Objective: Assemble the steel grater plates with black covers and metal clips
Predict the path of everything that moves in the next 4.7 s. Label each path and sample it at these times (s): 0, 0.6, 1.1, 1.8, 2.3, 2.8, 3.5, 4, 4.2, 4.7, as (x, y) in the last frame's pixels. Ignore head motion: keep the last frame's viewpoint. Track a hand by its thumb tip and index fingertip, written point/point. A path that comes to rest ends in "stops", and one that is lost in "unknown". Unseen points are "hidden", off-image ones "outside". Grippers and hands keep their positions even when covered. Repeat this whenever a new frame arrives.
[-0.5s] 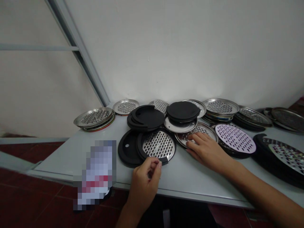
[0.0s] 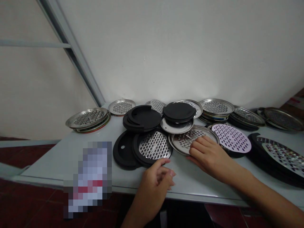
perforated steel lid: (194, 139) (192, 157) (180, 159) (166, 162) (144, 158) (147, 166) (152, 157) (153, 158) (154, 158) (159, 152)
lilac-tinted grater disc: (231, 137) (231, 137) (222, 135) (238, 115) (195, 146) (194, 148) (195, 154) (194, 166) (195, 167) (199, 167)
steel base plate: hidden hidden (205, 151) (205, 151) (205, 151) (205, 151) (197, 156) (196, 168) (196, 169) (201, 170)
left hand: (173, 170)/(171, 163) (171, 157)/(182, 158) (168, 169)/(170, 151) (153, 168)/(155, 152) (138, 168)/(130, 153) (141, 177)/(132, 157) (161, 180)/(145, 163) (163, 181)/(147, 166) (172, 185)/(156, 167) (180, 178)/(172, 164)
right hand: (188, 155)/(193, 158) (193, 186)/(202, 194) (220, 144)/(216, 126) (247, 118)/(244, 107) (209, 156)/(196, 152) (201, 162)/(196, 160) (206, 152)/(199, 146) (209, 145)/(202, 141) (204, 152)/(200, 144) (204, 150)/(198, 144)

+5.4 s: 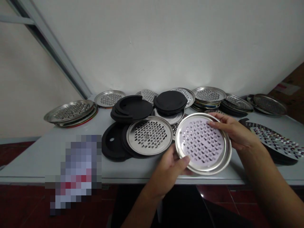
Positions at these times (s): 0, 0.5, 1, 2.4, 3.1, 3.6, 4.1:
perforated steel lid: (150, 136) (150, 136) (150, 136) (194, 108) (178, 165) (175, 164) (177, 168)
lilac-tinted grater disc: (202, 144) (178, 166) (177, 169) (170, 186) hidden hidden hidden
steel base plate: (203, 144) (179, 169) (179, 171) (171, 189) (177, 176) hidden hidden
left hand: (190, 156)/(188, 143) (170, 178)/(171, 163) (171, 179)/(167, 164) (148, 189)/(156, 179) (155, 171)/(169, 157) (159, 156)/(152, 148) (155, 156)/(154, 150)
right hand: (207, 124)/(205, 117) (189, 156)/(184, 147) (181, 158)/(174, 150) (218, 107)/(216, 105) (176, 132)/(173, 137) (178, 132)/(177, 138) (178, 135)/(180, 143)

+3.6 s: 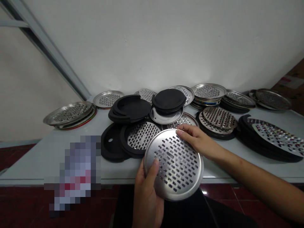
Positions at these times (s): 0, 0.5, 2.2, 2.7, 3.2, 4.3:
perforated steel lid: (173, 163) (175, 168) (168, 132) (170, 128) (173, 125) (132, 166)
steel base plate: hidden hidden (168, 141) (170, 137) (173, 134) (142, 173)
black plastic cover: (132, 106) (132, 106) (131, 107) (128, 101) (129, 121) (107, 197)
left hand: (156, 156)/(150, 148) (152, 156)/(152, 150) (121, 105)/(115, 105) (117, 93)/(113, 97) (121, 105)/(122, 106) (123, 160)/(124, 152)
right hand: (175, 132)/(175, 137) (175, 134)/(177, 142) (181, 145)/(173, 144) (183, 138)/(177, 137) (189, 137)/(182, 135) (191, 149)/(185, 121)

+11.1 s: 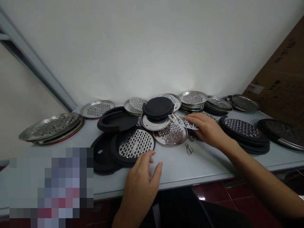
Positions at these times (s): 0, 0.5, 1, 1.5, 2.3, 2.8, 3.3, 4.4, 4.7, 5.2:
silver grater disc: (187, 122) (182, 128) (191, 119) (191, 121) (187, 122) (178, 162) (173, 173) (163, 186) stops
steel base plate with holes: (156, 123) (156, 123) (159, 123) (165, 135) (181, 166) (173, 176) (173, 175) (165, 186) stops
black plastic cover: (158, 107) (158, 107) (158, 107) (163, 114) (170, 121) stops
left hand: (160, 165)/(158, 157) (151, 158)/(144, 144) (166, 128)/(168, 128) (173, 144)/(180, 140) (183, 195)/(184, 193) (161, 201)/(167, 201) (146, 191)/(140, 173) (150, 182)/(141, 172) stops
right hand: (195, 128)/(184, 121) (194, 131)/(183, 129) (201, 124)/(192, 120) (202, 125)/(191, 120) (197, 129)/(186, 122) (192, 168)/(177, 162) (190, 212)/(169, 171) (182, 112)/(181, 108) (195, 103)/(198, 96) (201, 101)/(200, 99)

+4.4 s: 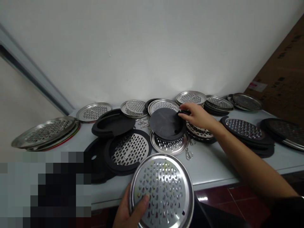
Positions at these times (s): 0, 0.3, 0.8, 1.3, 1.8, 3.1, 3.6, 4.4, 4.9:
silver grater disc: (161, 192) (161, 191) (162, 191) (164, 193) (165, 211) hidden hidden hidden hidden
steel base plate with holes: (161, 194) (162, 192) (163, 193) (163, 197) (168, 217) (159, 192) hidden hidden hidden
perforated steel lid: (191, 98) (189, 98) (190, 98) (178, 139) (166, 170) (155, 180) (169, 196) (163, 161) (154, 121)
left hand: (145, 191)/(138, 178) (146, 189)/(139, 176) (146, 189)/(138, 176) (151, 189)/(140, 174) (137, 186)/(138, 178) (135, 181)/(132, 171) (152, 188)/(146, 174) (152, 160)/(146, 150) (146, 110)/(146, 109)
right hand: (180, 113)/(178, 109) (193, 104)/(197, 95) (200, 101)/(199, 99) (192, 117)/(191, 118) (169, 138)/(168, 142) (161, 149)/(155, 146) (166, 170)/(166, 168) (173, 139)/(164, 135) (185, 108)/(183, 112)

